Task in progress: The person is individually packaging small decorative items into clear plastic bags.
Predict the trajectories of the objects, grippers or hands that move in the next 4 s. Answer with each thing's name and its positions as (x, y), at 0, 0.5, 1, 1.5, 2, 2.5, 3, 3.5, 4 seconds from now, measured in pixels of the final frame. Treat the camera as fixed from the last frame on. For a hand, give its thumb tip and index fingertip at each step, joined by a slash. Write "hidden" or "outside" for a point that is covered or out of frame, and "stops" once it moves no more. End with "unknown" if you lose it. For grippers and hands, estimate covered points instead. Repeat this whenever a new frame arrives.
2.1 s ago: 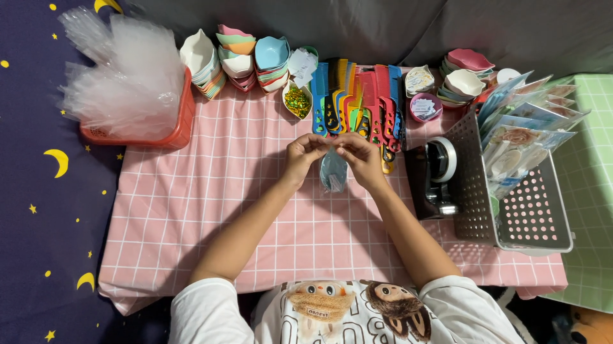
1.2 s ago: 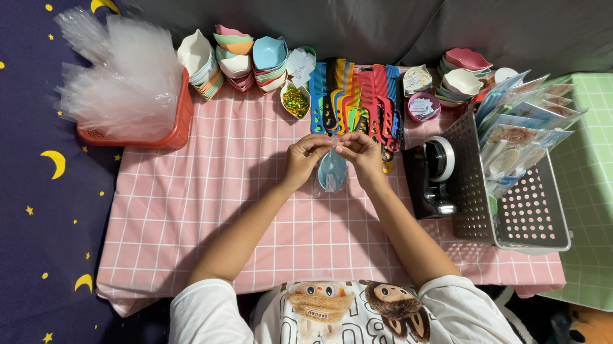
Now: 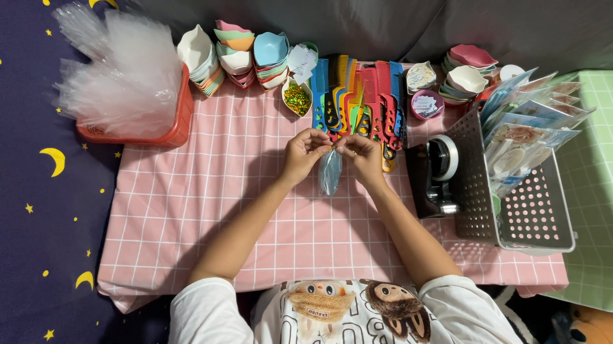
clear bag with blue leaf dish and label: (329, 172) (330, 168) (337, 169) (340, 166) (341, 167) (340, 171) (390, 147) (537, 204) (510, 213)
gold twist tie: (332, 145) (337, 143) (340, 144) (341, 140) (341, 138) (403, 151) (477, 167) (566, 186) (525, 191)
left hand: (331, 146)/(329, 136) (334, 147)/(334, 139) (337, 149)/(338, 143) (339, 154)/(341, 144) (336, 154)/(341, 144) (337, 157)/(338, 145) (334, 155)/(336, 142) (330, 158)/(335, 148) (331, 160)/(334, 150)
right hand: (331, 147)/(335, 142) (336, 145)/(340, 141) (341, 146)/(345, 142) (344, 146)/(346, 141) (342, 141)/(342, 133) (338, 141)/(338, 132) (404, 128)/(407, 120) (575, 190)/(576, 176) (538, 183)/(559, 167)

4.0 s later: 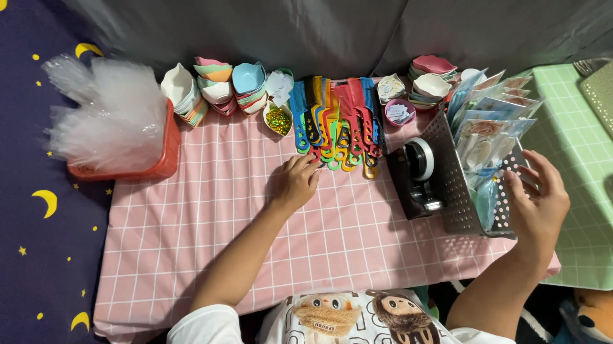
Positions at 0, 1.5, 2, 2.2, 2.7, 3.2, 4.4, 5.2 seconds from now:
clear plastic bag: hidden hidden hidden (104, 80) (255, 137) (335, 198) (322, 207) (322, 209)
left hand: (317, 173)/(319, 163) (146, 119)/(144, 108) (114, 100)/(130, 97) (99, 66)/(103, 69) (256, 121)/(256, 111) (331, 170)/(325, 159) (286, 134)/(285, 127) (228, 74)/(235, 65)
right hand: (507, 170)/(524, 153) (331, 187)/(324, 186) (333, 186)/(326, 184) (333, 186)/(326, 183) (338, 175)/(327, 177) (339, 175)/(342, 151) (337, 172)/(342, 181) (337, 176)/(344, 184)

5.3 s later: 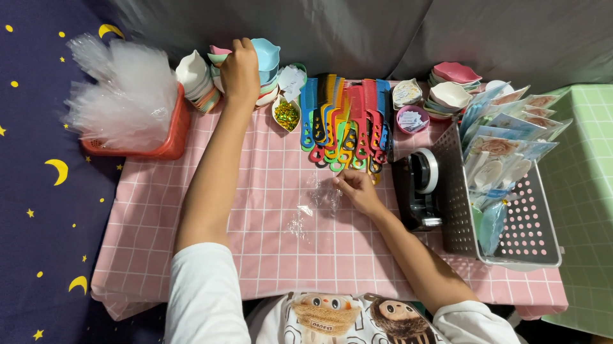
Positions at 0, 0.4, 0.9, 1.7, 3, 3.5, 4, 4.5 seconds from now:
clear plastic bag: (314, 208) (313, 210) (315, 206) (328, 200) (331, 215) (327, 213) (332, 207) (324, 206)
blue leaf-shaped dish: (263, 54) (320, 128) (344, 167) (356, 169) (350, 169) (341, 175) (333, 165) (330, 169)
left hand: (239, 58)/(247, 55) (300, 128)/(299, 122) (325, 170)/(323, 161) (324, 179)/(328, 171) (334, 187)/(332, 184) (331, 180)/(321, 171) (325, 171)/(318, 152) (325, 170)/(322, 151)
right hand: (333, 180)/(337, 188) (331, 176)/(333, 188) (346, 165)/(344, 187) (354, 158)/(352, 177) (363, 162)/(361, 154) (346, 169)/(348, 160) (344, 174)/(347, 144) (343, 172)/(342, 146)

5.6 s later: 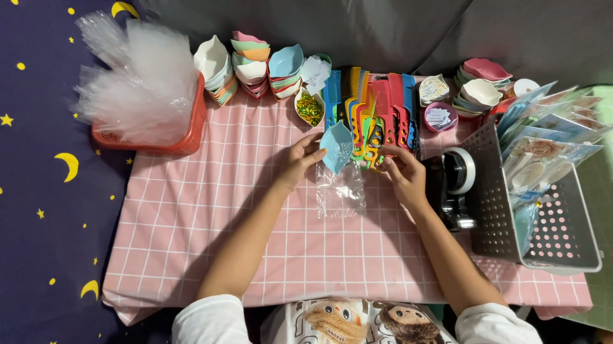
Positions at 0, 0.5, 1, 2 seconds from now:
small white paper label: hidden hidden (311, 80) (370, 100)
right hand: (384, 157)/(381, 145) (370, 109)/(364, 102) (324, 87)/(317, 86) (380, 97)/(370, 87)

